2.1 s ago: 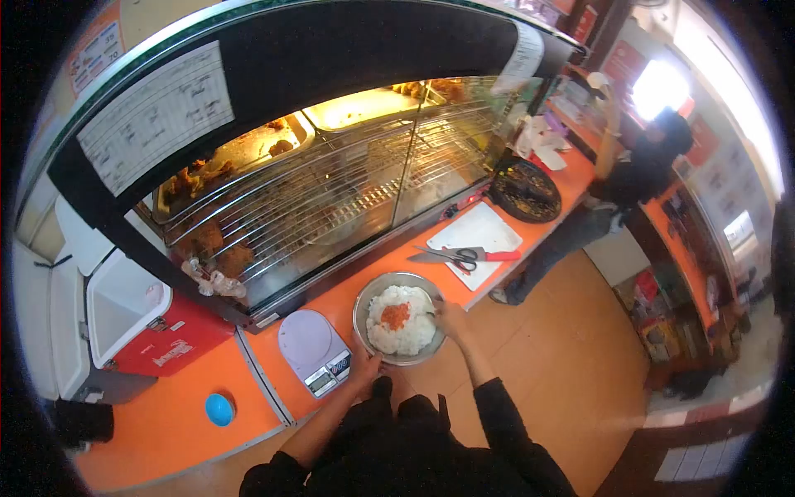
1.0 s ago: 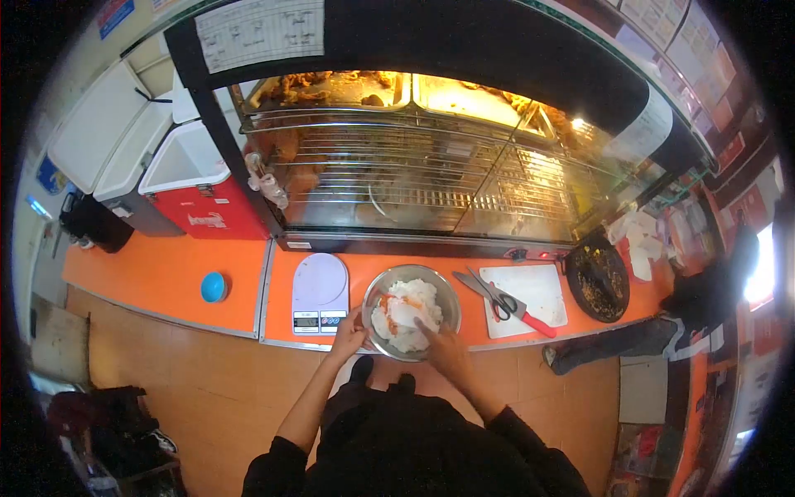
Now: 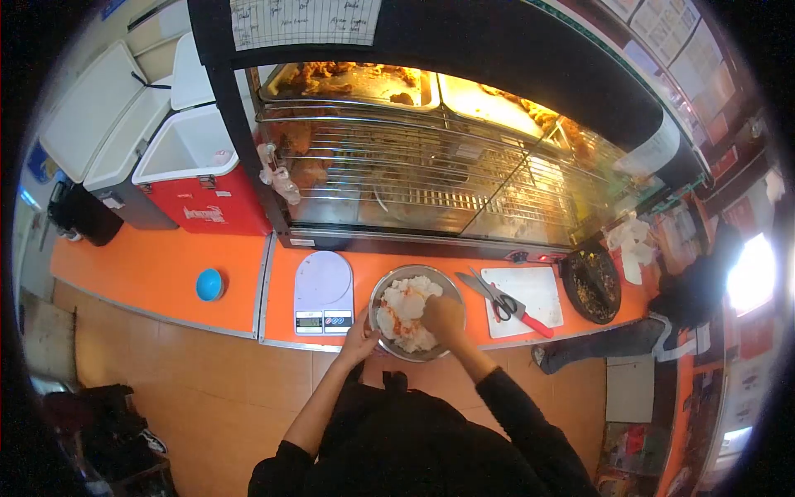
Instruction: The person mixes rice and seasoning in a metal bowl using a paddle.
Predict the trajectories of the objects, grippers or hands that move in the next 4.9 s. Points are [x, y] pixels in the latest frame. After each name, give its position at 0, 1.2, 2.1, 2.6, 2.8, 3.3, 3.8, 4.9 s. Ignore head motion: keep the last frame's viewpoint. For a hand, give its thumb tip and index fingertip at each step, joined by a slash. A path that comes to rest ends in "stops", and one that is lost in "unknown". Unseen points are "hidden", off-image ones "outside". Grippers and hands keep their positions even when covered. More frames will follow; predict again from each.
white rice paddle: [415, 306] [413, 324] [431, 329] [412, 310] [419, 328] [418, 311] [411, 315] [424, 325]
left hand: [379, 334]/[374, 309] [376, 328]/[372, 301] [375, 325]/[374, 297] [366, 305]/[370, 293] [368, 304]/[370, 294] [372, 340]/[362, 311] [373, 341]/[362, 310] [362, 319]/[365, 305]
right hand: [429, 311]/[433, 311] [434, 326]/[440, 328] [454, 312]/[455, 314] [439, 329]/[432, 313] [444, 355]/[437, 333] [430, 314]/[437, 318] [421, 320]/[423, 317] [450, 348]/[448, 337]

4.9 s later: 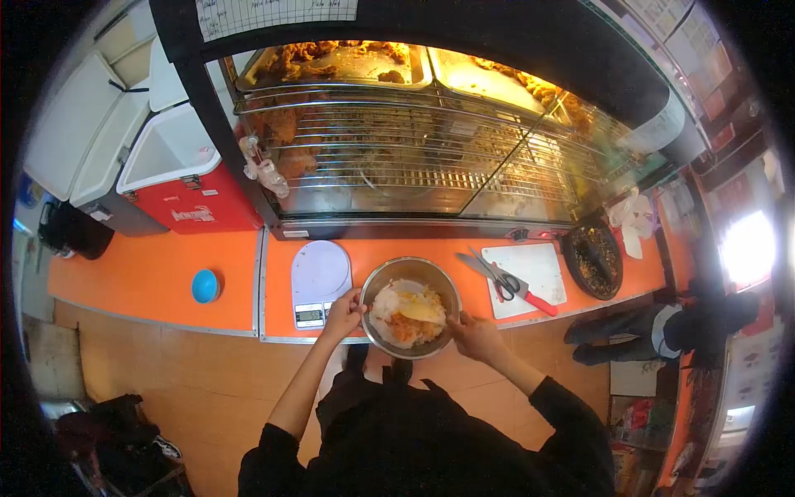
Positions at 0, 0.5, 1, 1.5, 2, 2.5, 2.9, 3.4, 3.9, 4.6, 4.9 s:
white rice paddle: [427, 312] [412, 296] [423, 304] [402, 290] [405, 289] [417, 294] [412, 299] [412, 290] [437, 294] [426, 305] [424, 296]
left hand: [363, 309]/[365, 294] [370, 327]/[362, 300] [367, 325]/[364, 299] [367, 327]/[367, 299] [372, 330]/[368, 301] [385, 337]/[375, 305] [387, 337]/[373, 305] [386, 337]/[373, 306] [385, 334]/[372, 303] [370, 314]/[368, 288] [380, 325]/[369, 299]
right hand: [455, 334]/[452, 323] [423, 298]/[428, 296] [436, 302]/[440, 297] [421, 288]/[424, 283] [424, 289]/[425, 282] [437, 300]/[438, 295] [438, 319]/[442, 316] [427, 289]/[431, 287] [444, 293]/[447, 294] [452, 320]/[451, 310] [444, 296]/[453, 296]

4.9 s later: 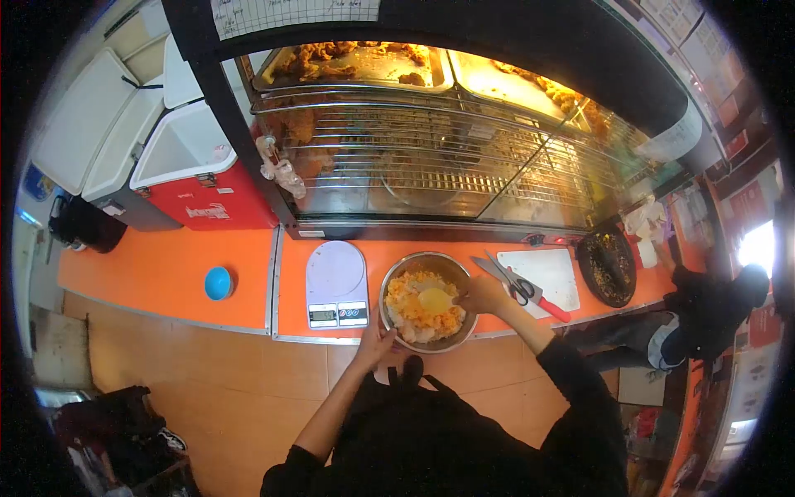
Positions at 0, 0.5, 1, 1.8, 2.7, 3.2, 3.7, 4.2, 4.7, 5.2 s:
white rice paddle: [440, 299] [437, 298] [451, 289] [447, 290] [458, 293] [436, 294] [440, 309] [435, 303] [445, 278] [440, 313]
right hand: [459, 300]/[468, 301] [459, 296]/[464, 289] [459, 290]/[465, 286] [477, 308]/[480, 300] [467, 298]/[470, 300] [452, 315]/[455, 305] [460, 307]/[468, 307] [446, 308]/[450, 306] [461, 306]/[462, 296] [468, 330]/[468, 320]

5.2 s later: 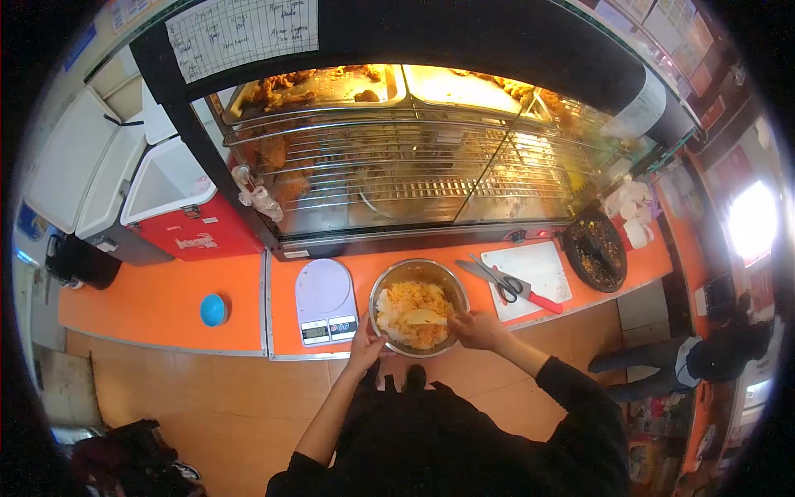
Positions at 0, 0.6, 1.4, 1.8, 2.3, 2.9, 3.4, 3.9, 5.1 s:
white rice paddle: [427, 318] [418, 314] [423, 278] [403, 305] [425, 313] [415, 307] [425, 301] [413, 317] [419, 288]
left hand: [385, 338]/[370, 307] [387, 339]/[374, 311] [373, 314]/[381, 288] [371, 302]/[380, 276] [373, 326]/[370, 301] [375, 338]/[368, 309] [394, 341]/[379, 315] [396, 343]/[381, 315] [389, 337]/[375, 308]
right hand: [456, 332]/[456, 322] [428, 312]/[432, 307] [446, 288]/[453, 287] [438, 309]/[432, 303] [448, 307]/[458, 306] [432, 305]/[435, 302] [459, 311]/[464, 312] [443, 339]/[445, 329] [439, 294]/[443, 294]

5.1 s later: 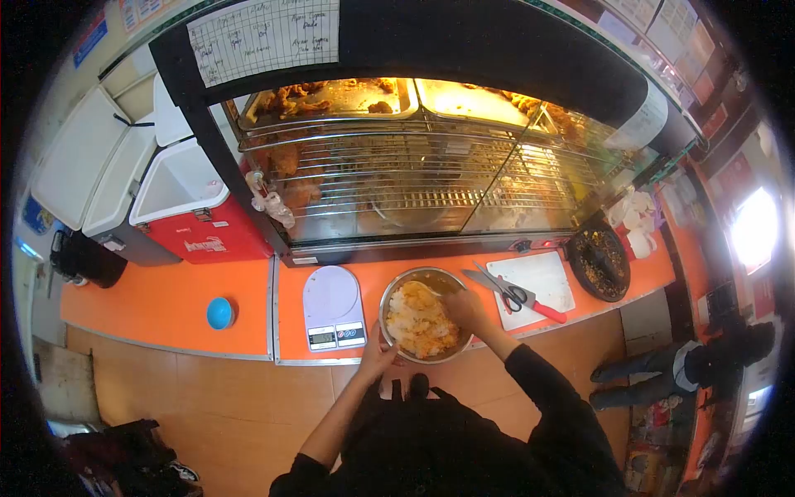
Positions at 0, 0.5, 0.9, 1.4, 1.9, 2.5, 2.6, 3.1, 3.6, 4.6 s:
white rice paddle: [426, 296] [431, 327] [432, 328] [429, 322] [446, 296] [448, 306] [442, 318] [440, 309] [448, 292] [445, 313]
left hand: [395, 343]/[382, 315] [390, 342]/[382, 316] [392, 340]/[384, 316] [397, 344]/[385, 319] [412, 348]/[393, 325] [405, 345]/[391, 321] [406, 344]/[390, 319] [406, 345]/[388, 320] [397, 341]/[384, 313] [382, 335]/[373, 320]
right hand: [445, 302]/[449, 302] [461, 339]/[465, 330] [446, 326]/[454, 323] [443, 323]/[444, 325] [454, 310]/[455, 309] [465, 328]/[466, 322] [462, 323]/[469, 321] [453, 306]/[456, 308] [459, 312]/[461, 314] [469, 320]/[476, 320]

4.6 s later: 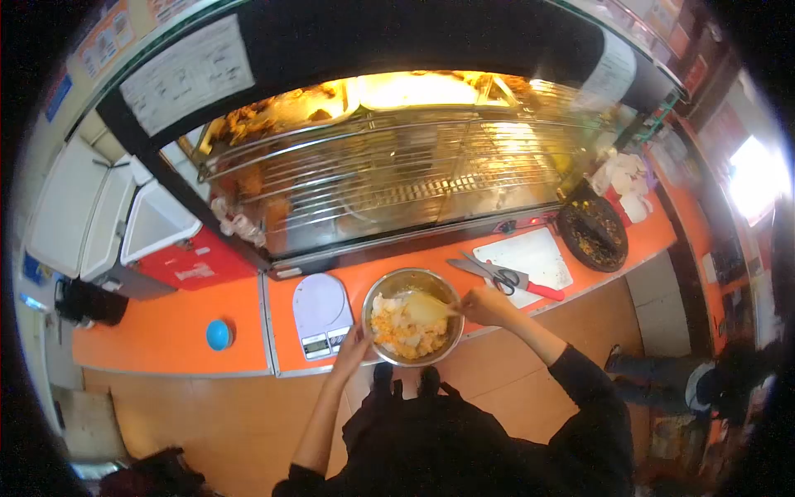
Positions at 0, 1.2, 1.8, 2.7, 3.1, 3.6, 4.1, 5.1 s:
white rice paddle: [430, 308] [408, 294] [429, 306] [406, 295] [404, 315] [425, 309] [410, 320] [396, 314]
left hand: [372, 337]/[362, 323] [383, 347]/[367, 321] [376, 347]/[365, 324] [378, 344]/[364, 309] [372, 337]/[369, 300] [372, 347]/[363, 322] [383, 360]/[365, 329] [381, 356]/[363, 328]
right hand: [455, 312]/[463, 311] [432, 303]/[435, 302] [455, 317]/[464, 315] [428, 296]/[439, 297] [430, 322]/[438, 314] [457, 319]/[468, 315] [428, 309]/[429, 310] [425, 333]/[428, 324]

